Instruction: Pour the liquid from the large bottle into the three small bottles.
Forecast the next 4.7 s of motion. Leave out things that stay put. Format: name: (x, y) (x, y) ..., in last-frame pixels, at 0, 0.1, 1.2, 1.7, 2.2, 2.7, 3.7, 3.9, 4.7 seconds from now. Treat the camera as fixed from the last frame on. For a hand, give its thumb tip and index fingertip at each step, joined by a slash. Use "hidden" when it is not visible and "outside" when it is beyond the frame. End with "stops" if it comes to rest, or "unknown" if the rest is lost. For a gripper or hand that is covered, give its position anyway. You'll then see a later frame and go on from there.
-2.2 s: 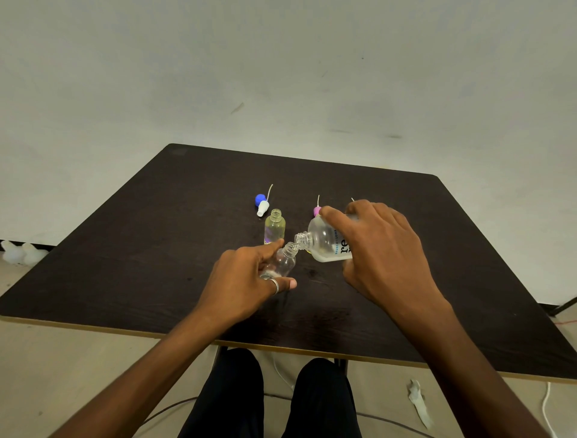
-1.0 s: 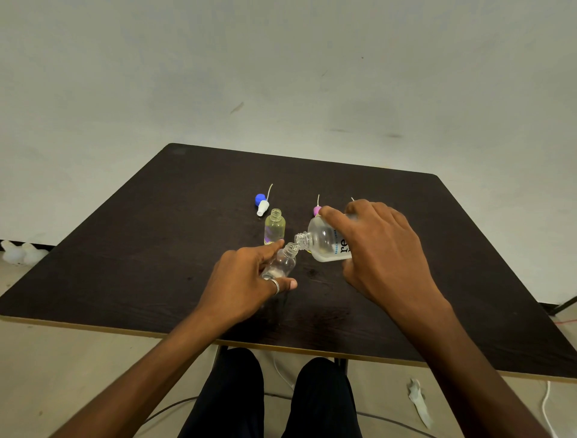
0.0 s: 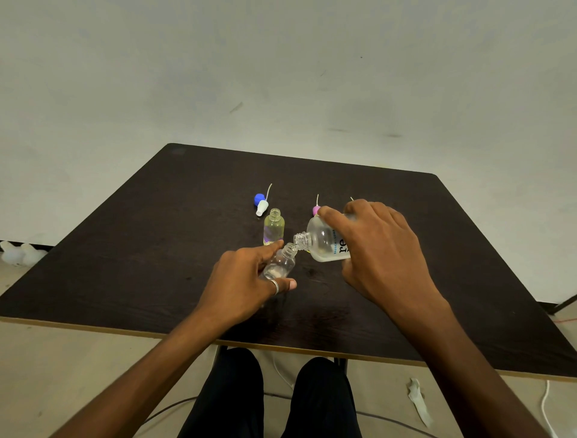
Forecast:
left hand: (296, 280)/(284, 233) (296, 280)/(284, 232) (296, 280)/(282, 232) (296, 281)/(283, 233) (296, 281)/(283, 233) (296, 281)/(283, 233) (297, 281)/(284, 233) (297, 281)/(284, 233) (299, 283)/(296, 252)

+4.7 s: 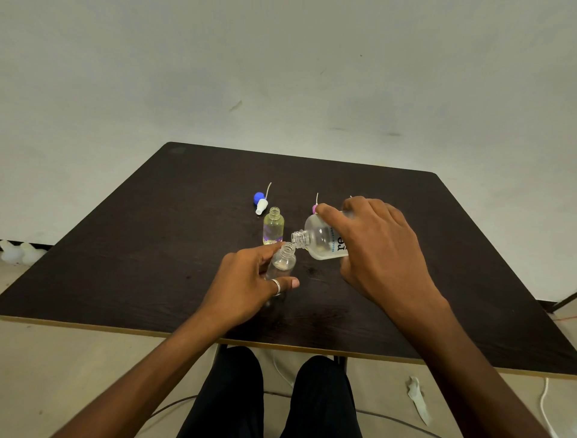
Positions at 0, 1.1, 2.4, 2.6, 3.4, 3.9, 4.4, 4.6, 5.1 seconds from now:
large clear bottle with label: (334, 237) (334, 237) (334, 237) (334, 236) (389, 219) (409, 222) (406, 227) stops
small colourless bottle: (281, 265) (281, 265) (282, 265) (282, 264) (287, 261) (356, 236) (353, 232) stops
left hand: (298, 282)/(296, 250) (298, 280)/(295, 254) (299, 280)/(295, 253) (298, 280)/(295, 247) (307, 278)/(298, 241) (374, 248)/(356, 228) (367, 238)/(352, 224) stops
right hand: (345, 256)/(325, 206) (346, 254)/(325, 206) (345, 255)/(323, 205) (343, 256)/(324, 204) (369, 234)/(388, 187) (386, 227)/(414, 201) (384, 231)/(416, 210) (383, 230)/(417, 211) (378, 239)/(410, 227)

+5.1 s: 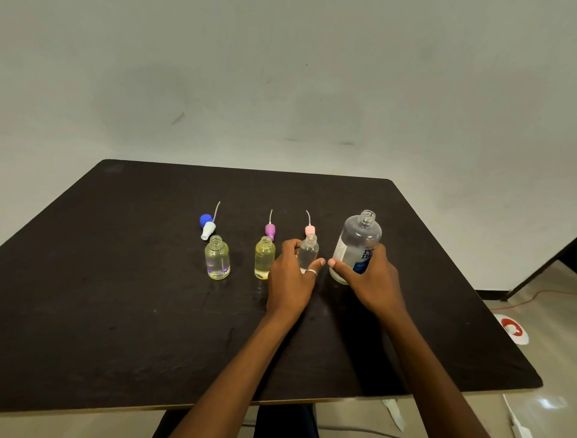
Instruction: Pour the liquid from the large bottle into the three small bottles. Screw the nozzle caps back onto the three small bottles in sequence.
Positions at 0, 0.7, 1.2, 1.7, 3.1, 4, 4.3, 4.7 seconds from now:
small colourless bottle: (307, 254) (294, 259) stops
white spray nozzle cap: (209, 229) (209, 229) (209, 229) (209, 229) (225, 167) (214, 229) stops
left hand: (323, 260)/(303, 245) (317, 287)/(290, 257) (254, 296)/(244, 280) (239, 269)/(202, 240) (231, 264)/(215, 245) stops
right hand: (331, 261)/(364, 244) (362, 216)/(421, 182) (319, 206)/(324, 213) (227, 204)/(210, 201) (223, 174)/(217, 158) (217, 234)/(204, 228) (216, 239)/(204, 235) (204, 238)/(214, 233)

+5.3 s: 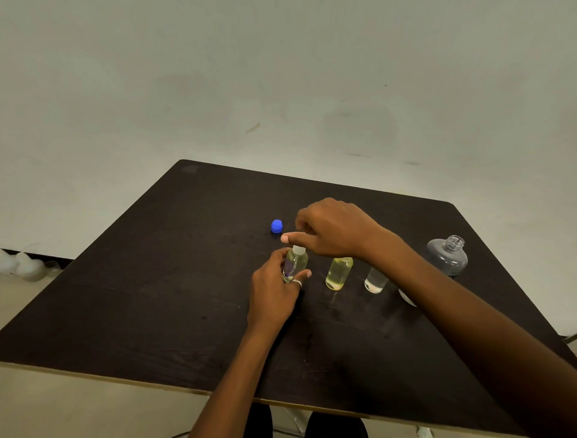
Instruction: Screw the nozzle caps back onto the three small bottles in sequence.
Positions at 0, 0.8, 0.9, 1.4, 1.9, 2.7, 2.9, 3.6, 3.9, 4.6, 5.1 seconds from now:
white spray nozzle cap: (298, 248) (302, 237) (302, 236) (299, 244) (299, 239) (299, 239) (299, 239) (300, 244) stops
left hand: (309, 272)/(295, 254) (310, 271)/(295, 254) (309, 271)/(295, 255) (309, 271)/(294, 251) (309, 273)/(293, 255) (310, 273)/(292, 256) (307, 274)/(293, 257) (317, 277)/(285, 247) (314, 287)/(288, 264) (359, 283)/(342, 257) (349, 278)/(339, 257)
right hand: (285, 239)/(304, 235) (284, 240)/(316, 236) (282, 239)/(314, 239) (297, 246)/(296, 242) (285, 239)/(310, 239) (290, 242)/(304, 237) (286, 239)/(308, 238) (293, 220)/(330, 242) (346, 205)/(359, 220) (334, 230)/(345, 233) (334, 245)/(338, 240)

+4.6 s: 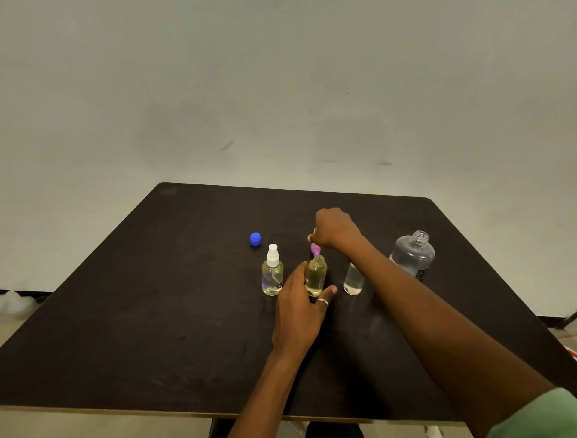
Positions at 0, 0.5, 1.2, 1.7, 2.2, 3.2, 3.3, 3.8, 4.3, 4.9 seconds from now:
purple spray nozzle cap: (316, 249) (308, 248) (346, 214) (324, 240) (317, 252) (319, 252) (320, 251) (316, 262) (317, 257) (320, 253)
right hand: (310, 237)/(320, 239) (312, 251)/(316, 246) (342, 224)/(329, 220) (326, 249)/(316, 240) (322, 255)/(309, 252) (304, 259)/(325, 257) (300, 257)/(333, 257) (297, 244)/(328, 256) (319, 261)/(309, 257) (298, 253)/(334, 258)

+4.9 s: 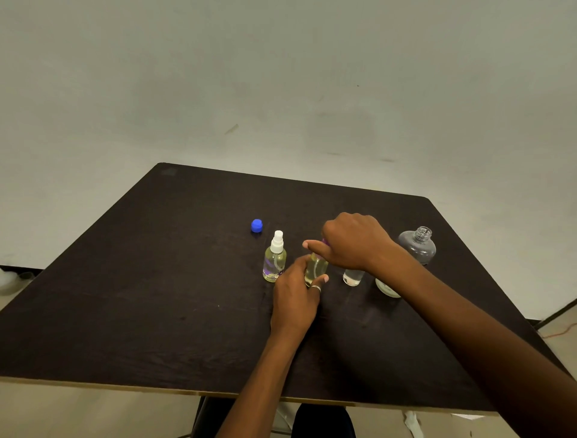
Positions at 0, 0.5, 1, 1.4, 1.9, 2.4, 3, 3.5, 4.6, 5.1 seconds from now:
small colourless bottle: (352, 276) (352, 276) (352, 276) (352, 276) (352, 276) (352, 276) (352, 276) (367, 261) (362, 279) (361, 281)
light pink spray nozzle cap: (357, 244) (357, 244) (357, 244) (357, 244) (357, 244) (357, 244) (357, 244) (357, 244) (381, 215) (393, 226)
left hand: (326, 275)/(318, 260) (327, 275)/(318, 258) (326, 275)/(317, 258) (325, 274)/(315, 260) (323, 280)/(314, 264) (327, 279)/(318, 265) (353, 304)/(338, 276) (372, 275)/(355, 250) (367, 287)/(355, 273) (366, 289)/(354, 271)
right hand: (303, 242)/(339, 249) (326, 249)/(314, 245) (319, 248)/(324, 245) (313, 247)/(326, 243) (313, 242)/(330, 248) (310, 241)/(339, 255) (359, 217)/(367, 227) (352, 227)/(359, 227) (379, 220)/(373, 214) (388, 235)/(375, 227)

